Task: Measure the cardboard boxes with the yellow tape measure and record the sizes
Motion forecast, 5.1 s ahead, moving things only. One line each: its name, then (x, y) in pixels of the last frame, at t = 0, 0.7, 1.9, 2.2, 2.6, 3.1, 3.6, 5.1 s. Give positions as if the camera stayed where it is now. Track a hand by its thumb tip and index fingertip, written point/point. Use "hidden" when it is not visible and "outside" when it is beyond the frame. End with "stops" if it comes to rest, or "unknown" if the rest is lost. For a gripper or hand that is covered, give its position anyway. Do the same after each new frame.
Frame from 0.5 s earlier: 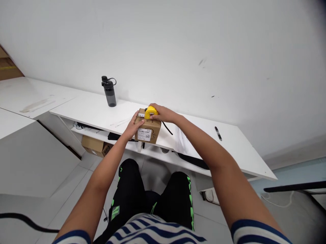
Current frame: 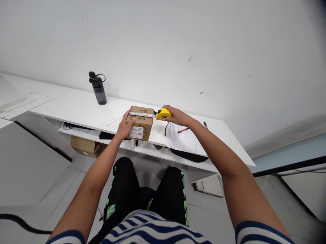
yellow tape measure: (164, 114) (132, 109) (173, 134) (171, 134) (172, 133) (171, 133) (171, 131) (168, 129)
red pen: (183, 130) (183, 130) (188, 120) (195, 129) (192, 130) (192, 130) (192, 130) (187, 130)
left hand: (134, 118)/(130, 110) (135, 118)/(129, 108) (176, 135)/(173, 133) (174, 134)/(171, 133) (175, 133)/(171, 134) (175, 133)/(172, 133) (175, 132)/(171, 130) (171, 126)/(168, 120)
right hand: (164, 119)/(161, 112) (132, 113)/(132, 102) (187, 124)/(185, 125) (188, 124)/(183, 130) (183, 127)/(183, 132) (183, 127)/(182, 132) (184, 127)/(185, 133) (188, 127)/(186, 126)

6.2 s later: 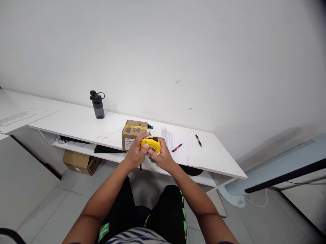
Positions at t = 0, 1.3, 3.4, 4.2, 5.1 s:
small cardboard box with yellow tape and white label: (133, 134) (137, 141) hidden (134, 137) (135, 140)
yellow tape measure: (151, 145) (130, 125) (131, 122) (137, 124) (123, 128)
left hand: (146, 146)/(147, 134) (128, 132)/(125, 126) unknown
right hand: (148, 151)/(152, 139) (129, 128)/(126, 122) (128, 124)/(130, 115) (135, 126)/(138, 116) (124, 130)/(119, 124)

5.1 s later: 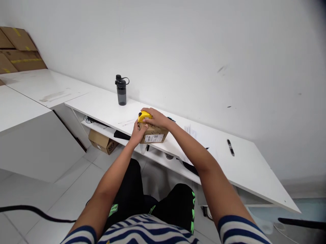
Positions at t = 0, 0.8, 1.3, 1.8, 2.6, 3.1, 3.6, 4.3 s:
small cardboard box with yellow tape and white label: (154, 131) (155, 130) (154, 131) (152, 124) stops
yellow tape measure: (144, 117) (175, 122) (149, 116) (152, 144) (194, 157) (192, 158) stops
red pen: (207, 148) (207, 148) (207, 148) (207, 148) (204, 143) (218, 148) (214, 145) (214, 146)
left hand: (146, 124)/(142, 118) (144, 124)/(145, 117) (144, 124)/(135, 115) (139, 145)/(146, 137) (202, 156)/(195, 156) (197, 157)/(190, 157) stops
right hand: (145, 120)/(141, 111) (177, 126)/(172, 119) (149, 119)/(146, 109) (152, 151)/(156, 136) (207, 146)/(203, 141) (211, 139)/(205, 141) (202, 140)/(201, 146) (202, 141)/(201, 147)

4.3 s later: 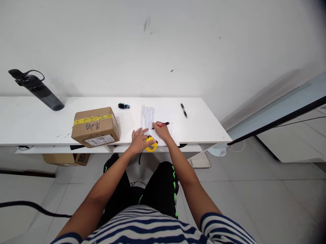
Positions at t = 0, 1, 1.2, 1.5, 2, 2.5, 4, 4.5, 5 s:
small cardboard box with yellow tape and white label: (95, 127) (95, 127) (95, 127) (95, 127) (95, 127) (95, 127) (103, 136) (100, 133) (101, 132)
yellow tape measure: (150, 144) (151, 144) (151, 144) (151, 144) (149, 146) (110, 141) (79, 124) (115, 116) (118, 117)
red pen: (161, 125) (162, 125) (162, 125) (163, 125) (158, 124) hidden (155, 128) stops
left hand: (154, 140)/(149, 144) (154, 141)/(149, 144) (154, 141)/(150, 144) (154, 141)/(149, 144) (154, 143)/(150, 145) (104, 138)/(106, 122) (80, 135)/(75, 127) (79, 134)/(75, 126) (81, 132)/(75, 125)
right hand: (153, 123)/(155, 128) (154, 123)/(157, 128) (155, 122)/(158, 129) (156, 122)/(158, 128) (159, 123)/(159, 118) (119, 159)/(111, 121) (79, 131)/(81, 120) (112, 125)/(115, 114) (115, 124)/(119, 113)

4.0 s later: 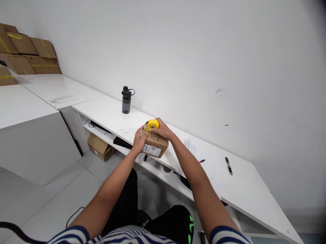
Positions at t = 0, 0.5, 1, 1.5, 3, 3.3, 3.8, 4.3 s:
yellow tape measure: (152, 125) (178, 133) (179, 134) (155, 127) (171, 135) (177, 148) (175, 153) (176, 149)
right hand: (150, 130)/(153, 124) (174, 138)/(177, 131) (176, 139)/(180, 132) (150, 132)/(155, 126) (166, 138)/(174, 137) (170, 148)/(178, 147) (170, 152)/(178, 152) (171, 149)/(180, 148)

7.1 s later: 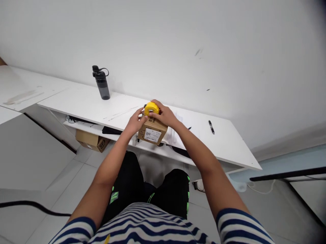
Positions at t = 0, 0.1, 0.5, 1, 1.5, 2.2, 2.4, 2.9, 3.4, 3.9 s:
small cardboard box with yellow tape and white label: (153, 129) (154, 129) (157, 125) (154, 127) (156, 118) (151, 112) (155, 113) (152, 112) stops
yellow tape measure: (151, 109) (160, 113) (189, 125) (155, 108) (184, 122) (167, 127) (169, 126) stops
red pen: (189, 128) (189, 128) (189, 128) (189, 128) (189, 128) (189, 128) (189, 129) (189, 119) (194, 127) (194, 127)
left hand: (147, 117)/(144, 107) (147, 117)/(148, 110) (146, 115)/(150, 111) (146, 114)/(146, 106) (145, 111)/(150, 110) (143, 106)/(147, 105) (150, 108)/(147, 101) (180, 143)/(181, 135) (172, 142)/(176, 137) (172, 143)/(175, 137)
right hand: (151, 114)/(151, 102) (157, 117)/(158, 105) (185, 129)/(189, 117) (154, 111)/(160, 99) (184, 120)/(186, 121) (172, 121)/(173, 120) (191, 123)/(187, 120) (188, 122)/(188, 121) (190, 121)/(184, 127) (186, 124)/(185, 129)

